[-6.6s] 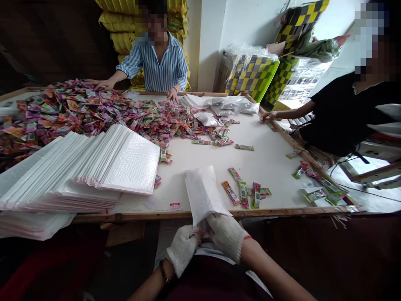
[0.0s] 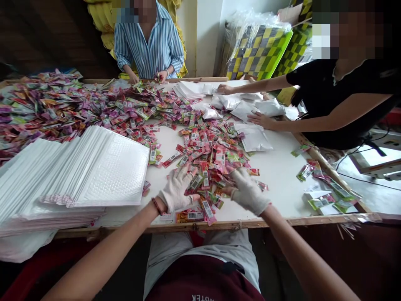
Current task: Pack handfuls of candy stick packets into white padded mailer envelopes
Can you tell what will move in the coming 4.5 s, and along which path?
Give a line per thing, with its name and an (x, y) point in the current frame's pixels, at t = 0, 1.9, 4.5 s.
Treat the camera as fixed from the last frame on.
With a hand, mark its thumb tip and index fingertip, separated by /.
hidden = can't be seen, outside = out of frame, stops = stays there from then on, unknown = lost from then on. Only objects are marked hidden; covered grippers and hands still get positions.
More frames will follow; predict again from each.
heap of candy stick packets: (210, 167) (194, 163) (207, 170)
left hand: (199, 198)/(198, 170) (174, 168)/(173, 163) (181, 178)/(181, 172)

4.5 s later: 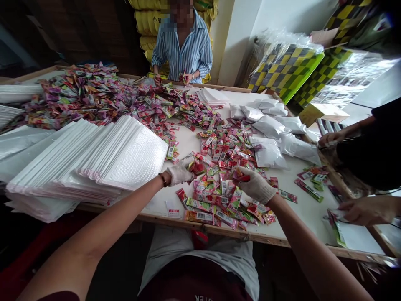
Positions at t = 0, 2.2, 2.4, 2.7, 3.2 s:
handful of candy stick packets: (239, 176) (216, 177) (247, 179) (229, 196) (261, 183)
left hand: (196, 177)/(197, 171) (173, 186)/(171, 180) (175, 190)/(174, 186) (194, 213)/(200, 206) (182, 208)/(188, 197)
right hand: (233, 184)/(229, 176) (212, 185)/(211, 182) (227, 189)/(233, 187) (229, 203)/(228, 194) (247, 191)/(245, 188)

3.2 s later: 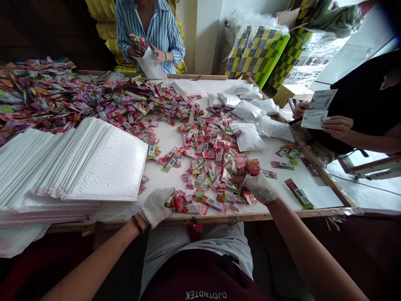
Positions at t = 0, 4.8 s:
white padded mailer envelope: (115, 165) (168, 168)
handful of candy stick packets: (241, 167) (203, 201)
left hand: (170, 206)/(175, 194) (195, 179)/(194, 181)
right hand: (229, 178)/(228, 174) (189, 187)/(192, 183)

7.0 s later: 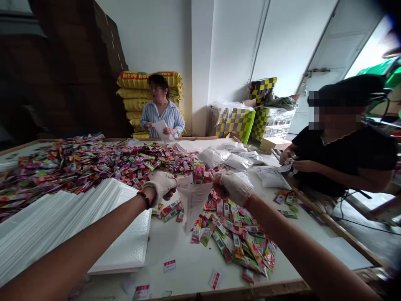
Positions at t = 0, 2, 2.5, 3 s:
white padded mailer envelope: (194, 199) hidden (187, 286) (187, 293)

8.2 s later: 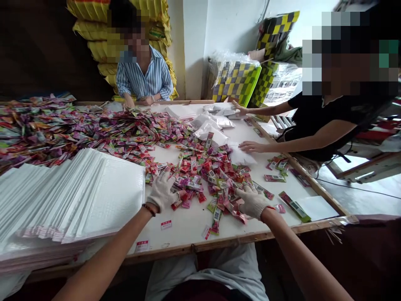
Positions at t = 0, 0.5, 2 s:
heap of candy stick packets: (207, 177) (215, 177) (215, 177)
left hand: (181, 189)/(177, 175) (187, 183)/(189, 182) (169, 188)/(169, 179)
right hand: (236, 202)/(234, 188) (241, 217)/(239, 213) (209, 186)/(208, 181)

